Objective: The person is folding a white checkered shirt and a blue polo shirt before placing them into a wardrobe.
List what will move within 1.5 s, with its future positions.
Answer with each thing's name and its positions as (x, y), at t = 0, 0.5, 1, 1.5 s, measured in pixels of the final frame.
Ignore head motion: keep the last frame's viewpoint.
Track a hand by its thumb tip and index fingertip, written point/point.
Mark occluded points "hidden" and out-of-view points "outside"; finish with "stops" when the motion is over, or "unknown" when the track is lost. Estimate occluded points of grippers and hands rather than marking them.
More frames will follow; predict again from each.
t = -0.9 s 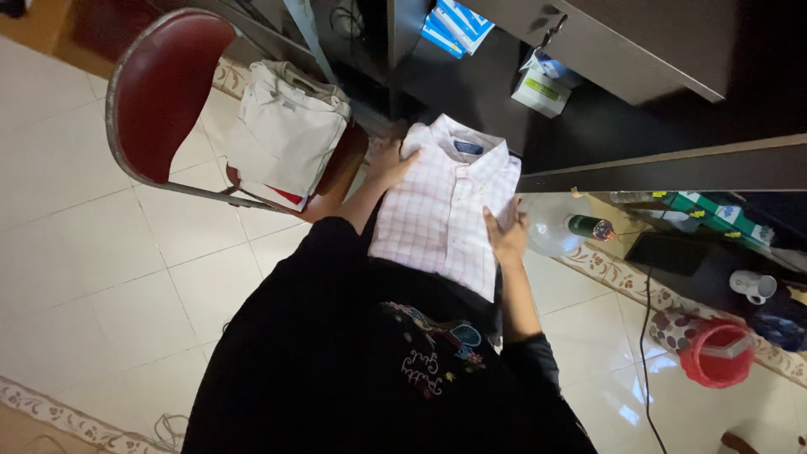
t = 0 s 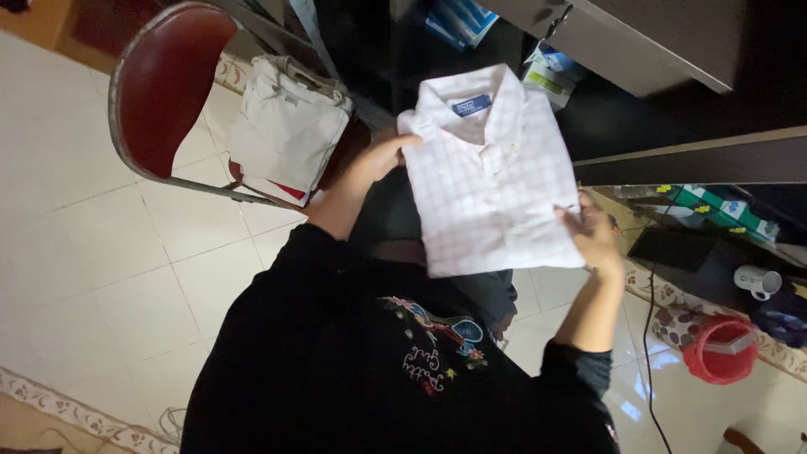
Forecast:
folded white checkered shirt: (492, 180) (463, 183) (455, 180) (449, 181)
left hand: (419, 139)/(425, 133) (395, 192)/(392, 179) (390, 179)/(383, 157) (386, 195)/(354, 153)
right hand: (556, 212)/(555, 198) (537, 157)/(548, 129) (468, 257)/(482, 208) (493, 258)/(494, 235)

